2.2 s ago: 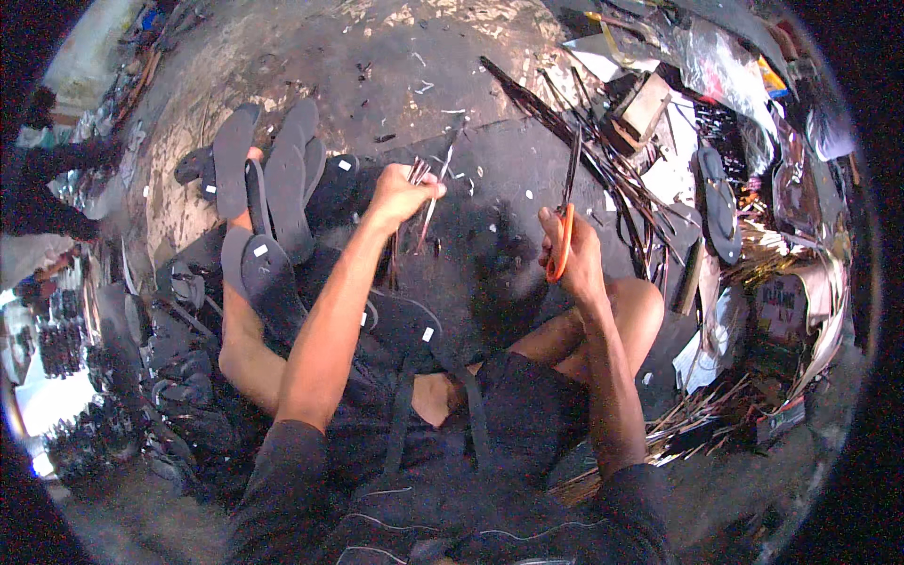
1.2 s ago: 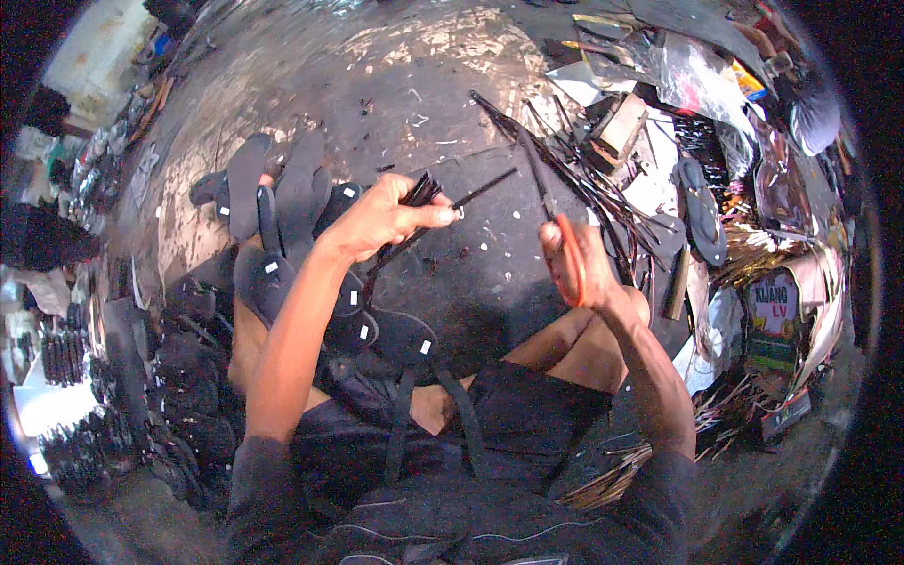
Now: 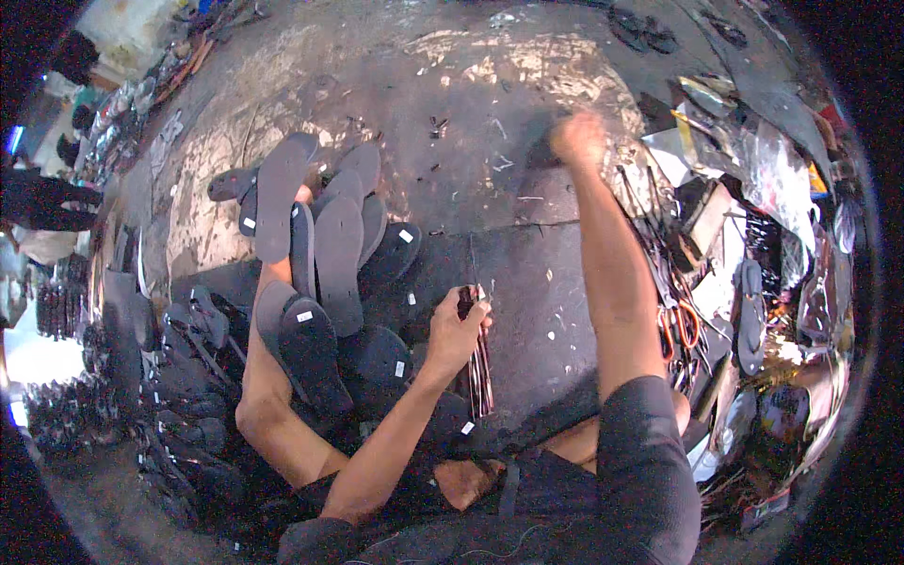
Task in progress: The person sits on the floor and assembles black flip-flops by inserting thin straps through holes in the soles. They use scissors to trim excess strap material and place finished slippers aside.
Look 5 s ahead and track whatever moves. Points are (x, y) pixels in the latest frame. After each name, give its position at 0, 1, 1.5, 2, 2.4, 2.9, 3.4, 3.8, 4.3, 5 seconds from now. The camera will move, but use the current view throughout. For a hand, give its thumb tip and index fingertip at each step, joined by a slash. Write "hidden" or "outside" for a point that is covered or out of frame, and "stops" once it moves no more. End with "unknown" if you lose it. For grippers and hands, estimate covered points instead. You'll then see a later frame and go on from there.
bunch of thin dark straps: (477, 353) (443, 377) stops
black flip-flop sole: (312, 353) (312, 353) (312, 353) (312, 353) (312, 353) (312, 353) (394, 401) (430, 425) (454, 422) (473, 431)
thin glossy dark strap: hidden hidden hidden (463, 365) (455, 465) (452, 413) (582, 412) (478, 421) (489, 419) (479, 429)
left hand: (486, 302)/(482, 299) (425, 298)/(420, 297) (349, 380)/(345, 360) (391, 424)/(385, 410) (438, 451)/(437, 424) (416, 392)/(421, 379) (384, 386)/(365, 354) (440, 430)/(423, 402) (446, 443)/(436, 405) (461, 436)/(465, 403)
right hand: (559, 124)/(575, 113) (448, 262)/(456, 252) (558, 263)/(562, 255) (465, 359)/(459, 354) (451, 452)/(452, 443) (445, 417)/(449, 407) (476, 397)/(487, 382) (461, 424)/(471, 408) (467, 410)/(469, 401) (477, 419)/(477, 410)

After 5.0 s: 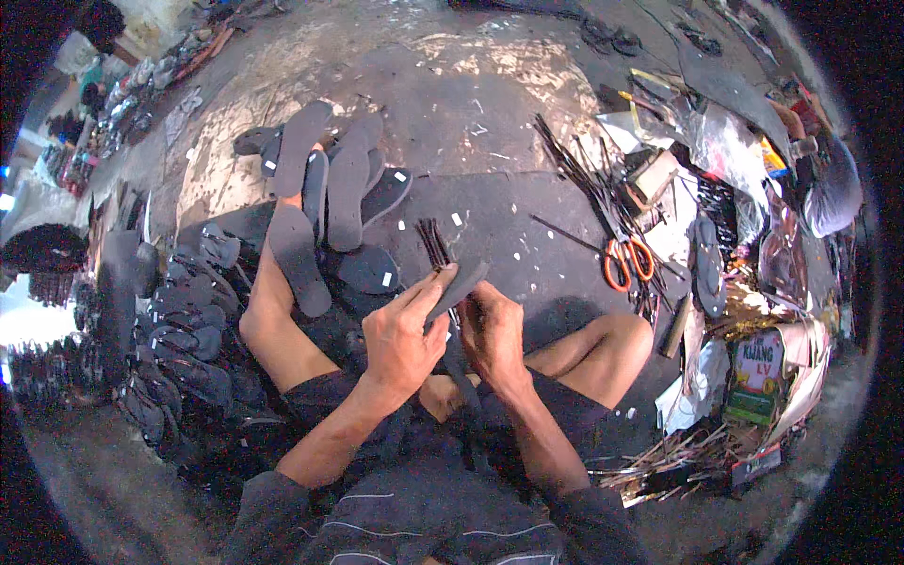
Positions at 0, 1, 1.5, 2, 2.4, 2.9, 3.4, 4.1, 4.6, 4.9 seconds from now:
black flip-flop sole: (455, 292) (404, 230) (406, 221) (442, 254) (407, 266) (400, 249) (429, 276) (171, 447) hidden hidden
thin glossy dark strap: (460, 314) (439, 185) (430, 178) (454, 189) (468, 269) (433, 301) (451, 307) hidden hidden hidden
left hand: (444, 303)/(449, 265) (415, 280)/(419, 254) (419, 276)/(421, 255) (424, 288)/(438, 262) (365, 286)/(353, 242) (405, 267)/(395, 249) (422, 289)/(408, 260) (204, 455)/(206, 441) (328, 328)/(315, 292) (344, 272)/(340, 261)
right hand: (459, 304)/(460, 294) (482, 270)/(485, 256) (449, 279)/(459, 270) (457, 300)/(438, 299) (506, 282)/(511, 279) (451, 258)/(459, 250) (461, 279)/(472, 242) (446, 243)/(456, 227) (458, 242)/(458, 238) (427, 247)/(431, 248)

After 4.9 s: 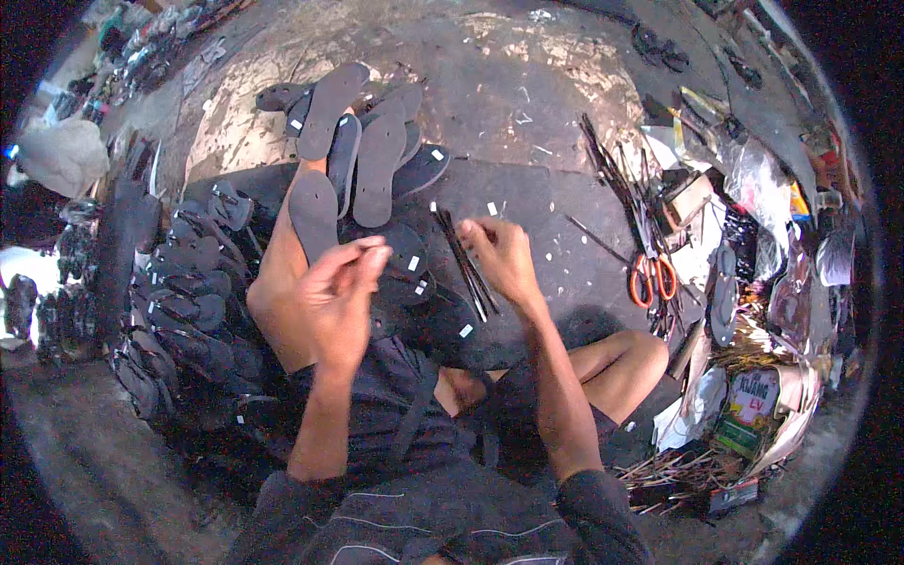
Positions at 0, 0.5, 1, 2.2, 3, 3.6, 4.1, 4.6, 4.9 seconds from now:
black flip-flop sole: (314, 216) (314, 216) (314, 216) (483, 264) (462, 272) (472, 271) (491, 270) (499, 260) (496, 265)
thin glossy dark strap: hidden (506, 243) (463, 278) (496, 263) (494, 290) (539, 328) (553, 330) (501, 280) (514, 296)
left hand: (378, 254)/(374, 241) (403, 272)/(402, 253) (457, 282)/(453, 259) (472, 274)/(456, 234) (458, 293)/(459, 260) (460, 289)/(470, 249) (472, 289)/(481, 249) (481, 286)/(494, 242) (468, 299)/(478, 226)
right hand: (462, 233)/(464, 235) (503, 227)/(499, 224) (468, 287)/(465, 270) (499, 271)/(506, 259) (477, 287)/(487, 277) (473, 286)/(479, 269) (489, 287)/(493, 272) (503, 284)/(507, 273) (513, 280)/(510, 274)

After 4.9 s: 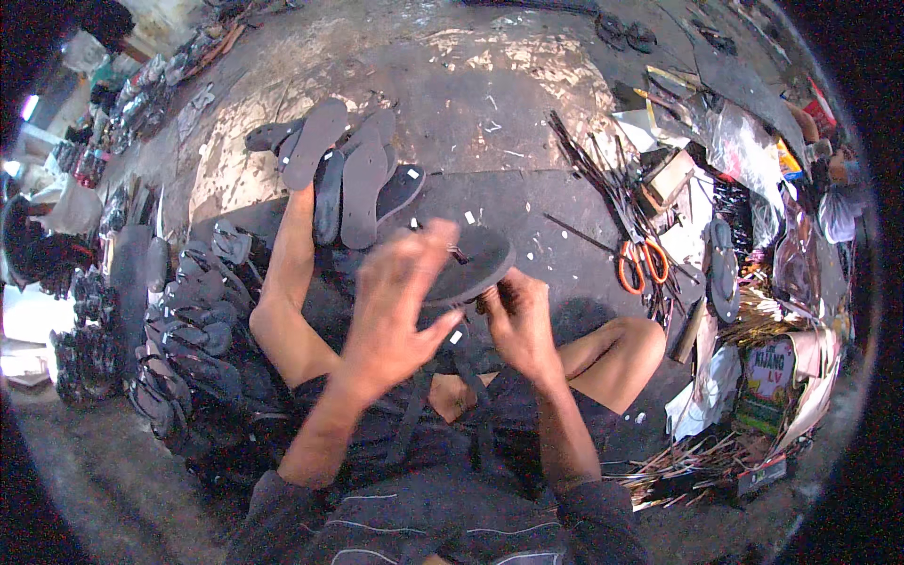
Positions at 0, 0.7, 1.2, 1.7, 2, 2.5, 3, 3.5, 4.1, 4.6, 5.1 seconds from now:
black flip-flop sole: (459, 268) (437, 291) (417, 229) (435, 230) (412, 234) (408, 235) (404, 238) (409, 246) (449, 270) (282, 286) (293, 331)
thin glossy dark strap: (484, 297) (473, 293) (431, 179) (488, 173) (471, 170) (475, 166) (469, 167) (415, 190) (471, 247) (365, 332) (388, 286)
left hand: (437, 305)/(431, 233) (402, 335)/(414, 290) (424, 278)/(430, 255) (458, 280)/(438, 239) (457, 276)/(435, 243) (453, 276)/(431, 241) (448, 281)/(425, 239) (409, 273)/(423, 251) (419, 334)/(414, 283) (330, 283)/(313, 252) (351, 311)/(331, 284)
right hand: (481, 282)/(478, 276) (505, 275)/(497, 265) (466, 272)/(475, 276) (471, 271)/(485, 269) (473, 274)/(487, 263) (469, 271)/(486, 263) (465, 272)/(478, 263) (469, 274)/(456, 269) (483, 287)/(491, 263) (395, 276)/(405, 262) (387, 273)/(381, 258)

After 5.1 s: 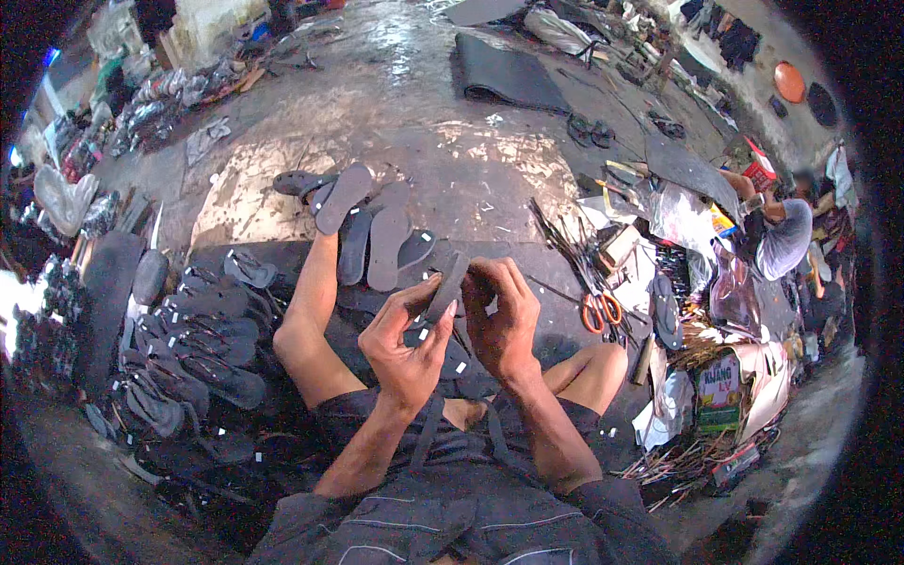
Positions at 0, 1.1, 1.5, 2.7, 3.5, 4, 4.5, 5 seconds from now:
black flip-flop sole: (446, 290) (484, 318) (482, 326) hidden hidden hidden hidden hidden
black flip-flop sole: hidden (394, 303) (394, 303) hidden hidden (388, 311) (450, 293) (447, 301)
thin glossy dark strap: (470, 290) (491, 283) (498, 300) hidden hidden hidden hidden hidden
thin glossy dark strap: hidden hidden hidden (483, 310) (457, 303) (548, 296) (485, 281) (480, 307)
left hand: (444, 304)/(433, 283) (472, 333)/(480, 325) (481, 362)/(467, 337) (411, 296)/(399, 271) (456, 309)/(454, 296) (389, 320)/(403, 278) (459, 286)/(448, 271) (457, 313)/(452, 294)
right hand: (468, 282)/(472, 269) (490, 280)/(510, 237) (493, 304)/(494, 271) (484, 288)/(487, 278) (464, 313)/(462, 301) (469, 292)/(477, 285) (495, 286)/(496, 282) (471, 299)/(480, 291)

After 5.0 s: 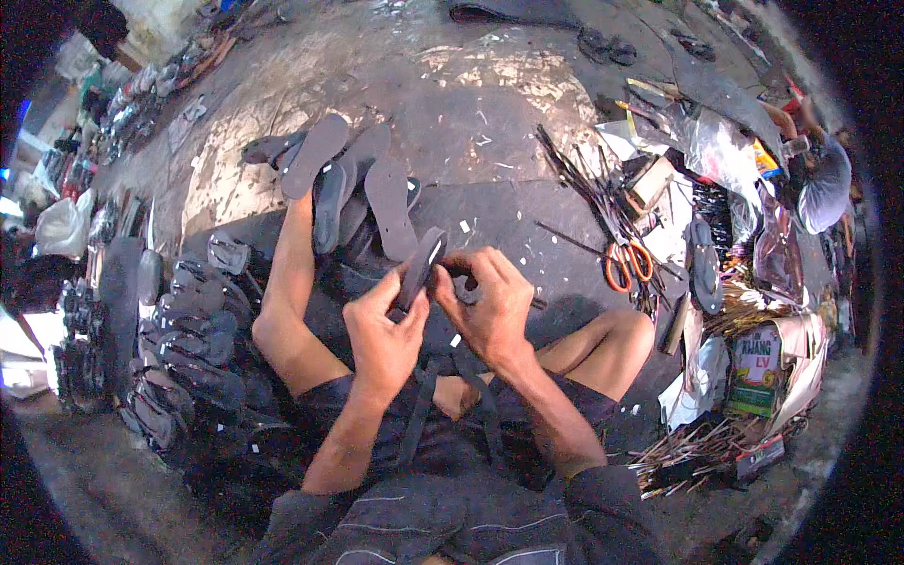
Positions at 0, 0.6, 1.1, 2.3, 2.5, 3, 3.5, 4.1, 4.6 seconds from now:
black flip-flop sole: (420, 273) (425, 275) (434, 264) (460, 267) (437, 250) (400, 231) (404, 226) (424, 259) (391, 244)
thin glossy dark strap: (455, 282) (513, 301) (452, 268) (477, 291) (490, 236) (430, 182) (424, 176) (443, 207) (433, 279)
left hand: (425, 293)/(418, 269) (424, 294)/(420, 258) (428, 283)/(426, 245) (447, 307)/(441, 234) (414, 313)/(408, 245) (405, 275)/(406, 249) (416, 276)/(417, 256) (417, 300)/(424, 271) (396, 257)/(385, 235)
right hand: (444, 272)/(454, 262) (447, 280)/(449, 267) (453, 270)/(452, 251) (469, 273)/(466, 271) (489, 242)/(484, 227) (475, 256)/(477, 249) (441, 272)/(451, 262) (489, 284)/(498, 256) (463, 249)/(468, 241)

